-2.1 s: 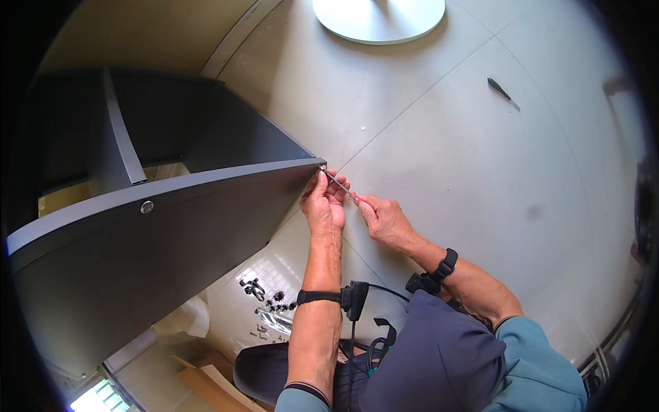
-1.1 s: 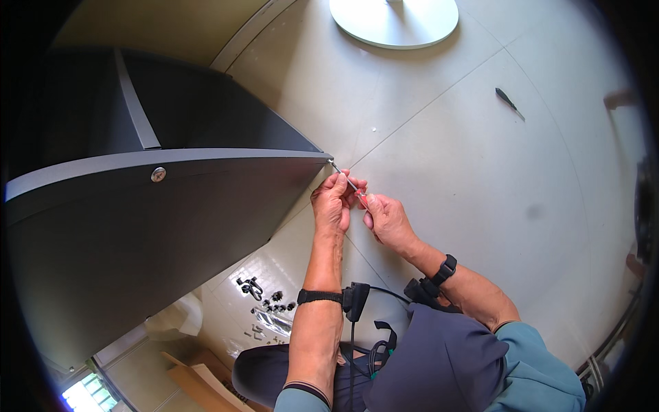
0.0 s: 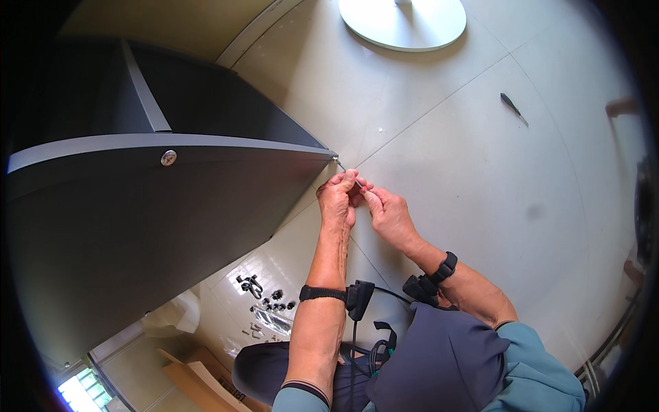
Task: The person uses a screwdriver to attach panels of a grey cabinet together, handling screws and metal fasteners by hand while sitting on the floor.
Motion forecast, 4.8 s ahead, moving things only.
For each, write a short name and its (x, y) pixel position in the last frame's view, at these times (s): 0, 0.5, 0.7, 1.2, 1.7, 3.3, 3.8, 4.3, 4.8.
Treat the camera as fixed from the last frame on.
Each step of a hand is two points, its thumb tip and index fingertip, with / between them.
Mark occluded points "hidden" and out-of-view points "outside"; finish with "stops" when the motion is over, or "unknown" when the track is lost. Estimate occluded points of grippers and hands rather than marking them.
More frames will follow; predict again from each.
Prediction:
red-handled screwdriver: (362, 190) (361, 184) (362, 184) (348, 201) (346, 205) stops
left hand: (350, 169)/(356, 172) (348, 168)/(355, 170) (347, 168)/(353, 173) (336, 179)/(339, 182) (327, 189)/(333, 190) stops
right hand: (369, 193)/(367, 194) (365, 190)/(365, 199) (366, 189)/(360, 205) (367, 192)/(372, 198) (334, 157)/(331, 164) (333, 158)/(338, 158) (336, 158)/(340, 163) (338, 157)/(337, 161) (335, 156)/(334, 168)

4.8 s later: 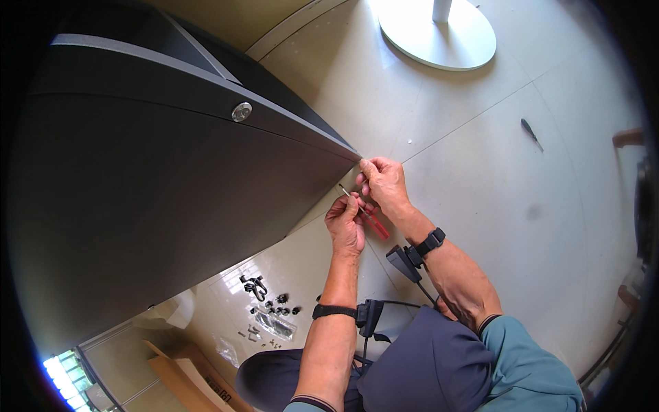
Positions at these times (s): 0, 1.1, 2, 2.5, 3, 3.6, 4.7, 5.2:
red-handled screwdriver: (366, 212) (363, 216) (363, 217) (363, 217) (367, 213) (406, 199) (389, 193) (387, 192)
left hand: (351, 197)/(355, 196) (349, 198)/(351, 198) (348, 198)/(351, 198) (348, 198)/(353, 199) (353, 195)/(357, 194) (362, 161)/(366, 167) (358, 163)/(361, 166) (357, 163)/(362, 166)
right hand: (363, 161)/(360, 173) (363, 160)/(356, 172) (364, 159)/(358, 167) (362, 166)/(353, 171) (384, 196)/(386, 191) (409, 208)/(408, 202) (395, 201)/(396, 203) (392, 197)/(389, 200)

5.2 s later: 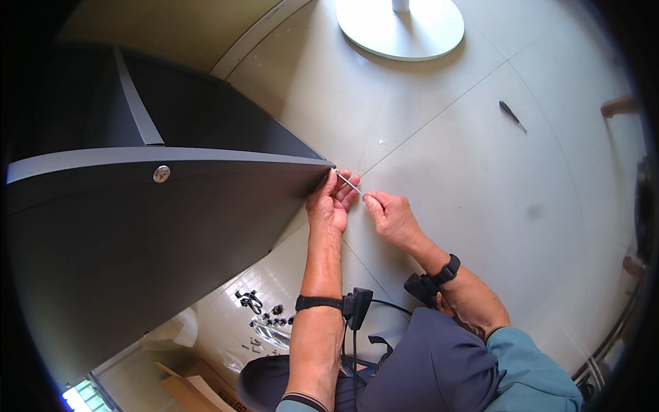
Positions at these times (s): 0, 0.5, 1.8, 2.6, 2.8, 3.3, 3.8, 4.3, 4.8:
left hand: (331, 170)/(337, 172) (332, 171)/(336, 172) (341, 175)/(337, 169) (342, 173)/(339, 169) (342, 174)/(339, 169) (340, 175)/(336, 170) (340, 175)/(337, 170) (342, 175)/(346, 176) (348, 177)/(350, 175)

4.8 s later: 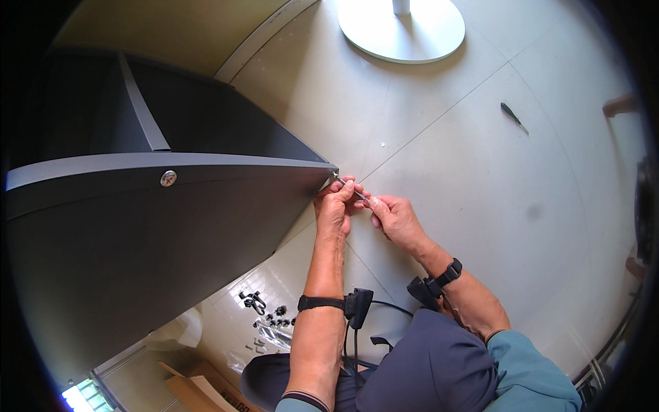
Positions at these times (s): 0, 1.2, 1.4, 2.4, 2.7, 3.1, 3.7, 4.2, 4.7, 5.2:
red-handled screwdriver: (369, 201) (366, 202) (365, 205) (364, 211) (364, 212) (364, 212) (361, 205) (354, 203) stops
grey cabinet: (170, 188) (170, 188) (170, 188) (170, 188) (170, 188) (170, 188) (170, 188) (142, 186) stops
left hand: (350, 180)/(351, 178) (349, 178)/(349, 180) (347, 179)/(343, 181) (348, 185)/(350, 184) (347, 184)/(349, 184) (346, 186)/(349, 185) (343, 198)/(341, 201) (296, 191)/(307, 158) (297, 190)/(304, 168) (297, 185)/(299, 177)
right hand: (369, 206)/(369, 212) (365, 208)/(363, 214) (364, 206)/(365, 204) (331, 91)/(327, 112) (318, 106)/(317, 129) (363, 144)/(370, 160) (364, 215)/(367, 211) (360, 213)/(363, 212) (358, 214)/(363, 217) (359, 206)/(360, 208)

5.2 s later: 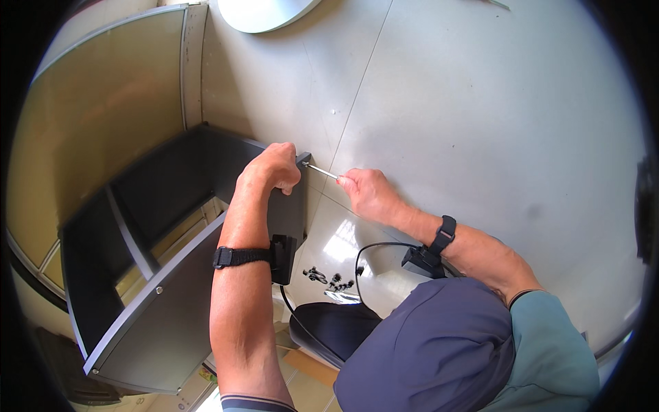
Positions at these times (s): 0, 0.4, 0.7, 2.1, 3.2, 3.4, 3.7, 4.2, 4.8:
red-handled screwdriver: (340, 179) (338, 184) (345, 181) (324, 134) (366, 146) (368, 146) (377, 145) (386, 139) (380, 148)
grey cabinet: (173, 257) (171, 260) (173, 265) (192, 249) (194, 199) (180, 201) (175, 197) (173, 197) (197, 137)
silver screw: (307, 165) (307, 165) (307, 165) (311, 157) (354, 176) (357, 177) (367, 182) (367, 165) (363, 179)
left hand: (283, 185)/(285, 174) (281, 184)/(286, 173) (288, 172)/(286, 152) (267, 321)/(265, 314) (243, 288)/(239, 275) (236, 281)/(240, 264) (228, 254)/(234, 243) (265, 218)/(261, 182) (317, 161)/(327, 148)
right hand: (343, 180)/(348, 178) (341, 182)/(340, 196) (348, 176)/(345, 195) (323, 148)/(324, 155) (366, 158)/(375, 163) (370, 160)/(376, 162) (377, 165)/(379, 159) (381, 155)/(382, 149) (380, 163)/(380, 161)

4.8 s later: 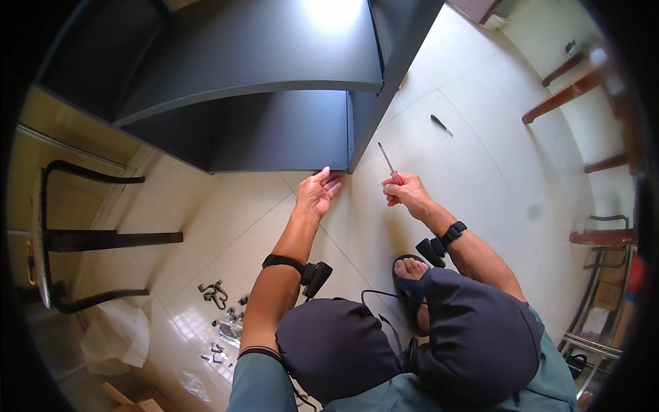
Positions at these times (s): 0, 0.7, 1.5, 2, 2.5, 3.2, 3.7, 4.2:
red-handled screwdriver: (394, 174) (376, 162) (369, 158) (379, 161) (378, 161) (376, 163) (373, 161) (373, 167)
grey cabinet: (257, 72) (242, 75) (241, 74) (267, 77) stops
silver screw: (381, 185) (364, 171) (355, 174) hidden hidden hidden hidden hidden
left hand: (324, 168)/(328, 169) (322, 164)/(330, 167) (329, 165)/(335, 167) (336, 164)/(341, 165) stops
right hand: (387, 185)/(385, 185) (370, 173)/(368, 173) (359, 169)/(360, 170) (363, 166)/(363, 169) (363, 166)/(362, 170) (361, 168)/(359, 170) (363, 172)/(363, 175) (367, 178)/(362, 180)

